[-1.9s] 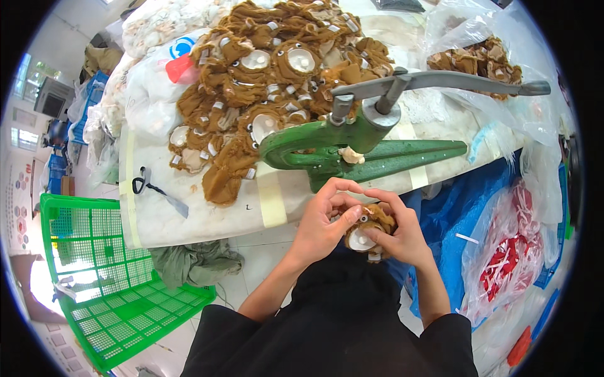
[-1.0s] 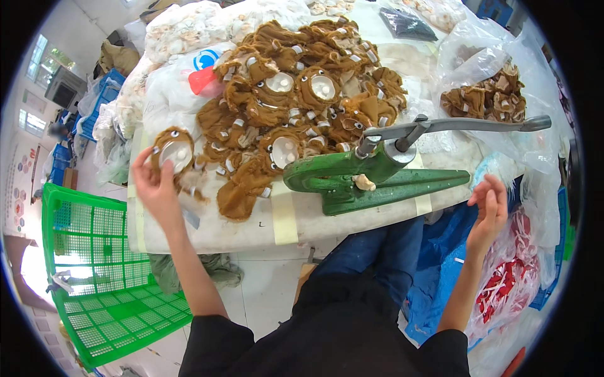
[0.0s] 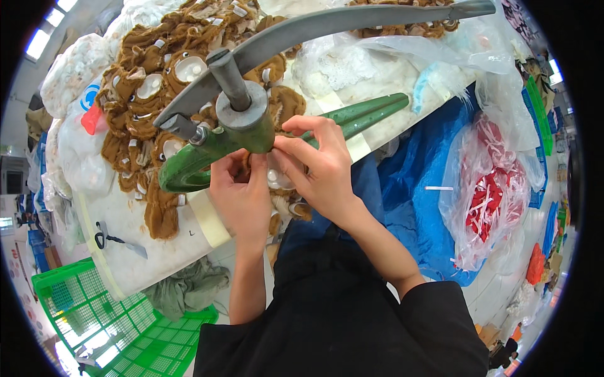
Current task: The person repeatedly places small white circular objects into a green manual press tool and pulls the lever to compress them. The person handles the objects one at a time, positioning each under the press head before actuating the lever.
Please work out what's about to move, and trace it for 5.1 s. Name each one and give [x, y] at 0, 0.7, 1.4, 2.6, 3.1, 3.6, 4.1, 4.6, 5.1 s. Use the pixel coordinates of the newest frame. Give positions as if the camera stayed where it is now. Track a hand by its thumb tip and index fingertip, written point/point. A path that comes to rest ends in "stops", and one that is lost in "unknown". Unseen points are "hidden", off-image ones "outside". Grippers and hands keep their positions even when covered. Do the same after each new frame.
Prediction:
brown plush toy skin: [279, 184] [282, 178] hidden hidden hidden hidden [286, 173] [287, 183] [288, 189]
left hand: [260, 148]/[249, 147] [257, 150]/[252, 152] [251, 131]/[240, 130] [231, 125]/[222, 120] [228, 128]/[219, 123] [212, 128]/[209, 126] [259, 151]/[258, 141] [265, 152]/[263, 146] [270, 151]/[267, 145]
right hand: [279, 152]/[279, 141] [295, 132]/[294, 124] [299, 70]/[299, 70] [293, 81]/[296, 67] [287, 87]/[290, 74] [293, 89]/[299, 80] [305, 121]/[298, 112] [281, 142]/[274, 141] [279, 139]/[273, 138]

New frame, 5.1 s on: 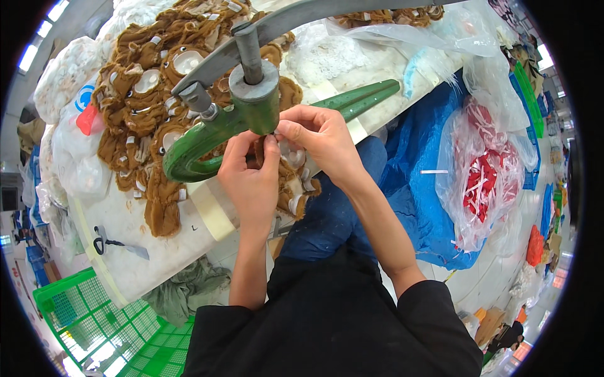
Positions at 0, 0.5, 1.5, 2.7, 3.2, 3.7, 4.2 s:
brown plush toy skin: [291, 175] [292, 178] [292, 177] [290, 161] [294, 159] [285, 158] [285, 162]
gray metal press lever: [297, 14] [297, 14] [297, 14] [310, 73] [309, 59] [310, 19] [310, 19]
left hand: [270, 139]/[267, 134] [272, 139]/[267, 133] [269, 139]/[265, 131] [262, 147]/[262, 150] [273, 140]/[261, 144] [261, 142]/[254, 138] [266, 142]/[257, 137]
right hand: [280, 126]/[274, 126] [279, 126]/[274, 126] [283, 122]/[278, 116] [399, 29]/[390, 51] [391, 26]/[385, 47] [337, 92]/[330, 86] [272, 145]/[270, 122]

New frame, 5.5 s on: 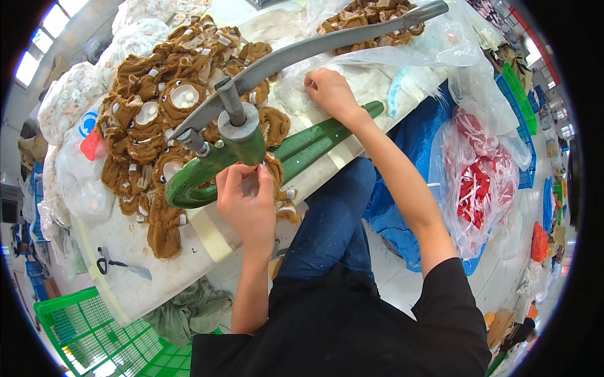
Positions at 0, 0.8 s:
brown plush toy skin: [277, 184] [281, 195]
right hand: [308, 89]/[309, 87] [272, 155]/[269, 160]

